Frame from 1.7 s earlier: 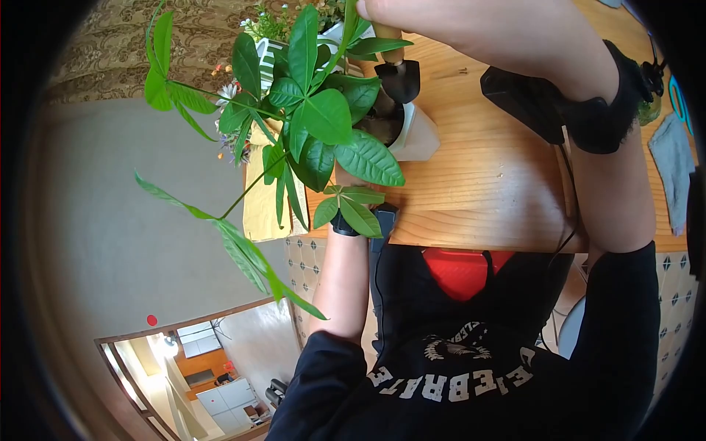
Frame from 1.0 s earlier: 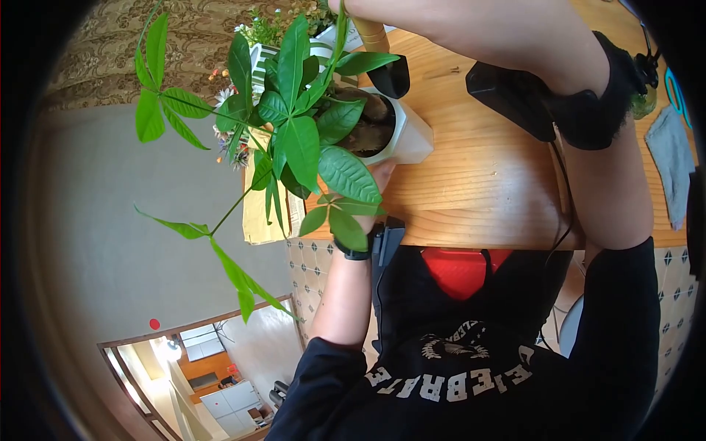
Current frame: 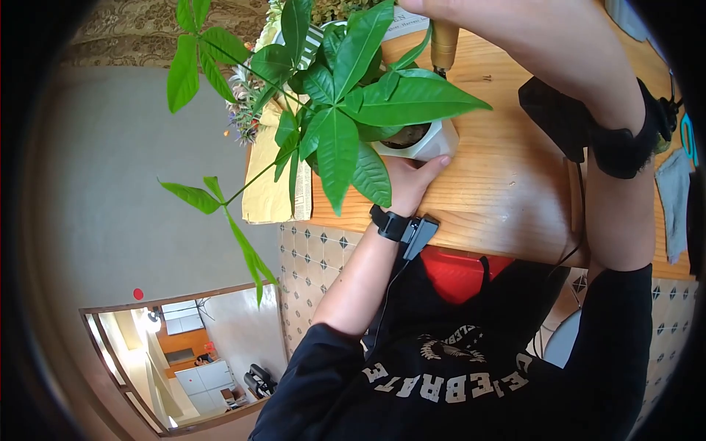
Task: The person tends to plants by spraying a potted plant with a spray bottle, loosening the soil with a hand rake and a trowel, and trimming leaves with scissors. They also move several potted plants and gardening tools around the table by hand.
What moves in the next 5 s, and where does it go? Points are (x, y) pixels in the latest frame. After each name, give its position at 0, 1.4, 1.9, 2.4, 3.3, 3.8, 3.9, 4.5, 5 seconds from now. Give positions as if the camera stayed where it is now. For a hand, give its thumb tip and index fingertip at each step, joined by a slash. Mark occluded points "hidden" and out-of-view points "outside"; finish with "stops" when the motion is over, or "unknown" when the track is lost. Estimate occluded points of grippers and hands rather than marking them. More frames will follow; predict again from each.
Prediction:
money tree in white pot: (359, 116) (351, 121) (355, 125) (355, 127) (354, 128) (356, 128) (356, 128) (356, 131) (383, 121)
wooden-handled trowel: (441, 64) (436, 73) (440, 66) (449, 78) (422, 79) (437, 76) (438, 75) (441, 70) (427, 64)
left hand: (446, 160)/(426, 130) (432, 175)/(423, 147) (434, 169)/(421, 139) stops
right hand: outside/(482, 10) (439, 11)/(487, 30) (456, 7)/(501, 34) (456, 12)/(493, 31) (425, 38)/(461, 40) (443, 28)/(480, 39) (452, 27)/(491, 38) (441, 13)/(477, 31) (430, 23)/(439, 23)

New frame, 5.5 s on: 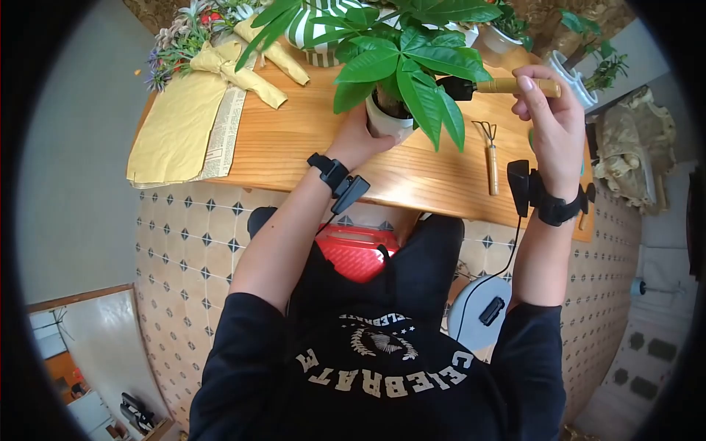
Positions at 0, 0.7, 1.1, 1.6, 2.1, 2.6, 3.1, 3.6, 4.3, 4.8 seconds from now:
money tree in white pot: (397, 77) (411, 75) (406, 71) (406, 86) (376, 124) (375, 122) (374, 121) (379, 117) (383, 118) (343, 125)
wooden-handled trowel: (494, 86) (414, 141) (418, 135) (429, 166) (413, 183) (409, 165) (359, 190) (344, 191) (355, 188) (501, 201)
left hand: (398, 138)/(378, 91) (399, 147)/(371, 98) (396, 147)/(375, 99) (394, 145)/(381, 104) (379, 180)/(363, 128) (370, 192)/(336, 134) (371, 193)/(339, 130) (377, 195)/(337, 135) (372, 193)/(340, 141) (362, 196)/(337, 147)
right hand: (522, 79)/(518, 74) (515, 136)/(513, 125) (517, 146)/(514, 131) (522, 165)/(515, 147) (534, 188)/(521, 161) (529, 189)/(518, 164) (504, 216)/(498, 192) (487, 219)/(490, 196) (478, 226)/(480, 204) (481, 234)/(483, 210)

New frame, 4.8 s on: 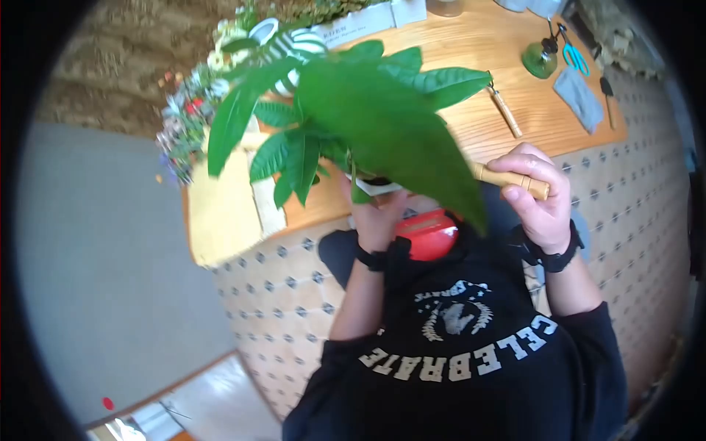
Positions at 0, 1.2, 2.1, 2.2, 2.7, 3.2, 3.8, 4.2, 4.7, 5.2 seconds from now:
money tree in white pot: (359, 143) (337, 136) (340, 130) (337, 128) (343, 121) (370, 118) (382, 108) (378, 113) (377, 105) (381, 108)
wooden-handled trowel: (485, 174) (512, 161) (554, 108) (550, 113) (532, 108) (494, 125) stops
wooden-handled hand rake: (500, 105) (500, 105) (500, 105) (500, 105) (500, 105) (497, 105) (490, 180) (439, 201) (422, 199) (413, 207)
left hand: (403, 194)/(363, 164) (385, 185)/(370, 167) (384, 184)/(353, 157) (385, 185)/(354, 158) (396, 180)/(353, 152) (401, 183)/(363, 151) (402, 181)/(354, 153) (401, 181)/(352, 153) (385, 187)/(347, 150) (395, 180)/(354, 155)
right hand: (502, 192)/(496, 169) (527, 187)/(516, 164) (554, 129)/(549, 118) (551, 131)/(547, 122) (536, 137)/(544, 117) (506, 126)/(515, 105) (499, 208)/(500, 193) (446, 230)/(443, 216) (431, 228)/(429, 226) (424, 234)/(423, 232)

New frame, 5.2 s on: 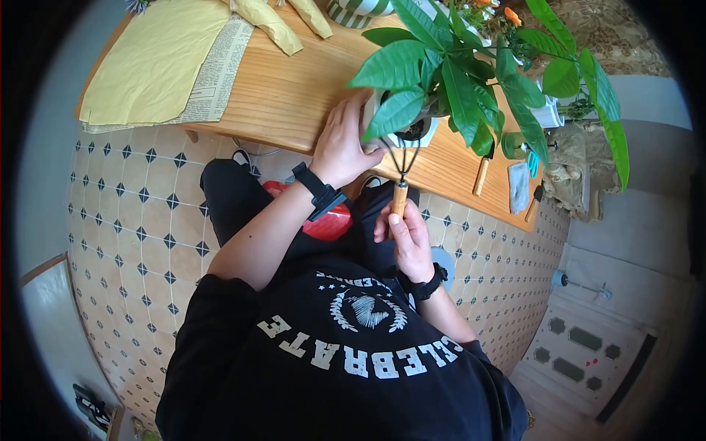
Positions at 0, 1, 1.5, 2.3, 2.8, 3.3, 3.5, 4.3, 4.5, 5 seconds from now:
money tree in white pot: (430, 88) (427, 90) (423, 88) (428, 76) (425, 77) (437, 97) (435, 115) (434, 100) (438, 102) (443, 97)
wooden-handled hand rake: (400, 185) (414, 191) (417, 192) (400, 185) (417, 184) (416, 198) (415, 199) (410, 204) (415, 211) (511, 197)
left hand: (379, 149)/(367, 101) (382, 141)/(367, 92) (385, 143)/(378, 90) (389, 130)/(377, 82) (377, 138)/(368, 88) (407, 121)/(400, 103) (397, 126)/(392, 112) (395, 133)/(395, 117) (387, 136)/(379, 88) (387, 135)/(378, 97)
right hand: (393, 215)/(385, 212) (402, 216)/(391, 211) (406, 217)/(396, 211) (396, 215)/(385, 212) (407, 209)/(395, 205) (410, 206)/(399, 201) (415, 209)/(402, 203) (404, 218)/(396, 210) (406, 234)/(399, 228) (504, 200)/(495, 200)

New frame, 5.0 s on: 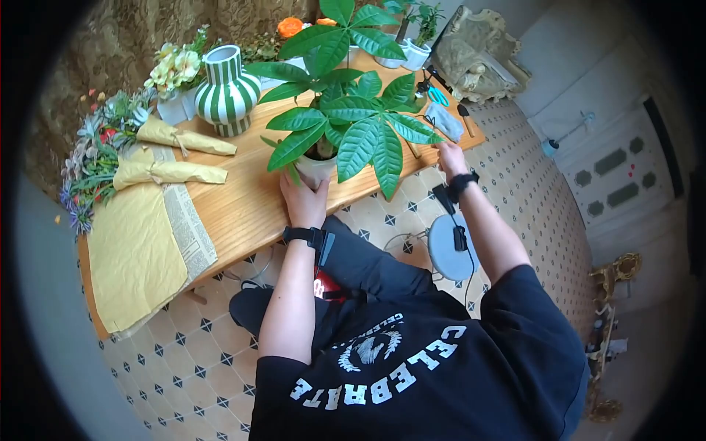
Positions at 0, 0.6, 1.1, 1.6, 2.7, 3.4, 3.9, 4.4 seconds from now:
money tree in white pot: (331, 123) (329, 128) (324, 135) (307, 141) (273, 151) (266, 118) (260, 125) hidden
wooden-handled hand rake: (438, 135) (420, 128) (418, 130) (417, 130) (417, 130) (417, 130) hidden hidden
teal-handled scissors: (436, 94) (436, 94) (436, 94) (436, 94) (466, 67) (381, 64) (388, 26) (378, 23)
left hand: (323, 178)/(296, 161) (324, 183)/(295, 162) (321, 184)/(297, 169) (324, 187)/(308, 178) (323, 168)/(308, 156) (312, 147)/(294, 139) (307, 153)/(284, 134) unknown
right hand: (436, 141)/(431, 147) (421, 136)/(424, 140) (421, 147)/(423, 139) (459, 125)/(460, 127) (463, 71)/(470, 68) (376, 85)/(372, 61) (385, 48)/(382, 21) (388, 48)/(383, 21)

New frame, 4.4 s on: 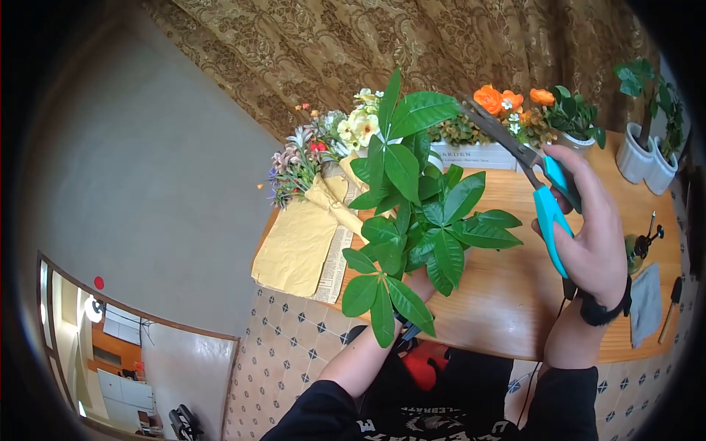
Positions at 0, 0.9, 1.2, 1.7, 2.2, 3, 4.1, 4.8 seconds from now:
teal-handled scissors: (532, 168) (544, 180) (558, 177) (544, 188) (542, 187) (515, 204) (523, 199) (516, 205)
right hand: (550, 218)/(554, 153) (545, 232)/(557, 160) (567, 233)/(561, 171) (557, 233)/(558, 181) (570, 230)/(560, 170) (555, 243)/(536, 188) (557, 235)/(540, 181) (552, 243)/(538, 187)

